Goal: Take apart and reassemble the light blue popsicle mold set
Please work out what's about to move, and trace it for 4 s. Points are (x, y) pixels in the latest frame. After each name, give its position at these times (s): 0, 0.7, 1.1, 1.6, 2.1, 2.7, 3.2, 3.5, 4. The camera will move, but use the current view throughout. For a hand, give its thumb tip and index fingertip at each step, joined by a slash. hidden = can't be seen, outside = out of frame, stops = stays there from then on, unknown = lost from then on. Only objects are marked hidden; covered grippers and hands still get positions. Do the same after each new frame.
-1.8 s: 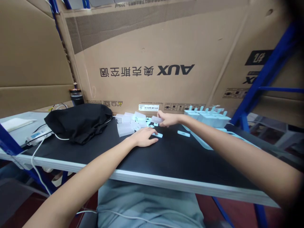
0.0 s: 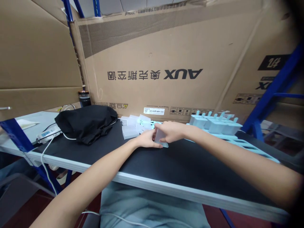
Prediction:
translucent popsicle cup: (161, 136) (160, 137) (161, 138) (163, 138) (165, 138) (165, 139) (164, 139) (164, 138) (163, 124)
light blue slotted lid: (163, 145) (164, 146) (165, 148) (166, 148) (167, 147) (166, 148) (166, 148) (165, 147) (153, 121)
left hand: (163, 148)/(162, 136) (163, 148)/(162, 138) (162, 149)/(163, 138) (163, 150)/(164, 140) (163, 150)/(163, 139) (163, 150)/(163, 139) (163, 149)/(163, 141) (164, 149)/(163, 140) (157, 126)/(151, 119)
right hand: (162, 142)/(158, 133) (163, 144)/(158, 135) (163, 145)/(159, 135) (166, 145)/(160, 134) (168, 143)/(163, 133) (168, 146)/(163, 136) (165, 146)/(161, 137) (165, 145)/(162, 135) (169, 129)/(164, 127)

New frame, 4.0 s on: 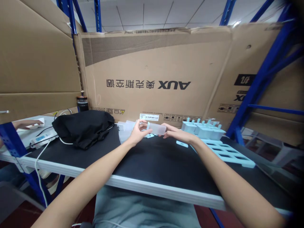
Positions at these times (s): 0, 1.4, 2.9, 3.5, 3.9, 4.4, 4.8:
translucent popsicle cup: (157, 129) (156, 141) (157, 137) hidden hidden hidden hidden
light blue slotted lid: (148, 127) (157, 134) (157, 130) hidden hidden hidden hidden
light blue popsicle stick: hidden (166, 117) (161, 126) hidden hidden hidden hidden
light blue slotted lid: (182, 144) (182, 144) (182, 144) (182, 144) (182, 144) (182, 144) (175, 143)
left hand: (152, 132)/(146, 124) (157, 142)/(154, 135) (158, 143)/(152, 134) (157, 148)/(158, 144) (157, 148)/(158, 146) (151, 140)/(151, 139) (147, 138)/(147, 136)
right hand: (163, 135)/(158, 132) (162, 125)/(162, 125) (156, 132)/(159, 127) (190, 128)/(198, 127) (189, 130)/(194, 128) (186, 127)/(192, 124) (168, 142)/(170, 143)

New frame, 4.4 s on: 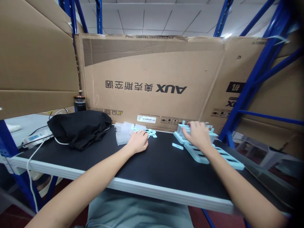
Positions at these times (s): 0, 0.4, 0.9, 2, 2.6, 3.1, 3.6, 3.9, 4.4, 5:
translucent popsicle cup: hidden hidden (146, 140) (154, 142) (152, 148) (150, 141) (153, 143) (153, 142) (154, 142) (172, 136)
light blue slotted lid: (178, 146) (171, 145) (163, 144) (161, 141) (157, 147) (155, 140) (154, 135) (155, 135) (155, 134) (175, 128)
light blue popsicle stick: hidden hidden hidden hidden hidden hidden (158, 125) (159, 125) (158, 127) (177, 124)
left hand: (148, 142)/(148, 141) (145, 140)/(144, 137) (149, 144)/(149, 139) (161, 154)/(160, 133) (158, 152)/(159, 143) (158, 147)/(158, 137) (153, 143)/(153, 135) (153, 143)/(149, 135) (153, 143)/(148, 136) (156, 145)/(151, 139)
right hand: (183, 130)/(188, 127) (164, 144)/(167, 145) (165, 146)/(163, 144) (161, 143)/(158, 142) (160, 140)/(157, 143) (157, 135)/(153, 134) (163, 123)/(161, 123) (160, 125)/(158, 126) (154, 129)/(153, 124) (171, 131)/(174, 129)

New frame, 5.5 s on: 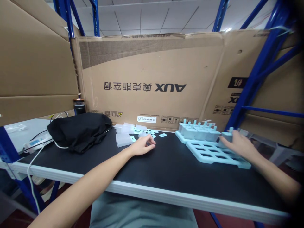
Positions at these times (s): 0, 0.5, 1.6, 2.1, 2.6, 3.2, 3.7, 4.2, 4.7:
translucent popsicle cup: (225, 142) (218, 142) (217, 141) (217, 141) (216, 141) (217, 141) stops
light blue slotted lid: (227, 134) (219, 136) (218, 136) (218, 136) (217, 135) (217, 135) (219, 135) stops
light blue popsicle stick: (231, 130) (222, 132) stops
translucent popsicle cup: hidden hidden hidden hidden hidden hidden hidden (146, 137) (161, 129)
left hand: (155, 146)/(153, 144) (154, 147)/(153, 146) (154, 148)/(153, 148) (154, 148)/(153, 148) (154, 149)/(153, 148) (154, 149)/(154, 148) (153, 150)/(154, 149) (126, 145)/(124, 143) (149, 143)/(147, 138)
right hand: (219, 136)/(227, 136) (209, 142)/(221, 138) (208, 140)/(220, 138) unknown

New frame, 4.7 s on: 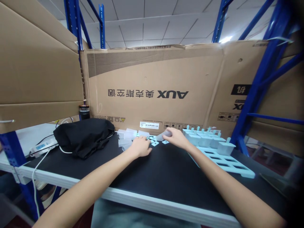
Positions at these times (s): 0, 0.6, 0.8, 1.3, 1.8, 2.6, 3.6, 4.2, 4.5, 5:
translucent popsicle cup: (163, 136) (162, 145) (159, 147) (156, 148) (157, 147) (153, 149) (159, 154) (154, 150) stops
light blue slotted lid: (154, 144) (156, 154) (155, 156) (157, 156) (155, 154) (154, 143) (161, 148) (155, 143) stops
light blue popsicle stick: hidden hidden hidden hidden hidden hidden (144, 137) (162, 128) (159, 134) (155, 138)
left hand: (151, 149)/(149, 145) (151, 156)/(153, 151) (153, 158)/(153, 149) (154, 159)/(153, 148) (153, 155)/(153, 144) (157, 153)/(156, 143) (161, 159)/(161, 148) (157, 154)/(153, 142) stops
right hand: (163, 136)/(165, 135) (163, 144)/(162, 142) (159, 147)/(158, 144) (157, 149)/(155, 144) (158, 146)/(158, 144) (157, 139)/(155, 136) (150, 140)/(147, 137) (160, 133)/(160, 129) (157, 140)/(157, 136) (156, 143)/(155, 140)

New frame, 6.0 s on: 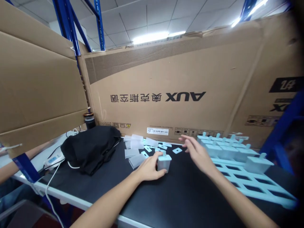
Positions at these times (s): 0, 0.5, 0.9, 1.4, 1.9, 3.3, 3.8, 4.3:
translucent popsicle cup: (164, 165) (165, 170) (164, 172) (161, 167) (161, 166) (151, 161) (155, 168) (166, 175)
light blue slotted lid: (165, 158) (167, 163) (170, 175) (162, 159) (162, 158) (152, 152) (157, 158) (165, 163)
light blue popsicle stick: (164, 153) (168, 159) (172, 174) (163, 155) (164, 153) (153, 147) (160, 153) (164, 158)
left hand: (167, 173)/(165, 156) (167, 173)/(166, 160) (169, 181)/(174, 175) (164, 166)/(163, 157) (165, 170)/(162, 157) (158, 156)/(156, 149) (159, 157)/(156, 154) (162, 161)/(163, 164)
right hand: (183, 144)/(178, 140) (239, 147)/(221, 125) (208, 135)/(199, 114) (174, 138)/(171, 126) (166, 149)/(163, 140) (162, 156)/(161, 154) (162, 160)/(158, 158) (161, 171)/(160, 156)

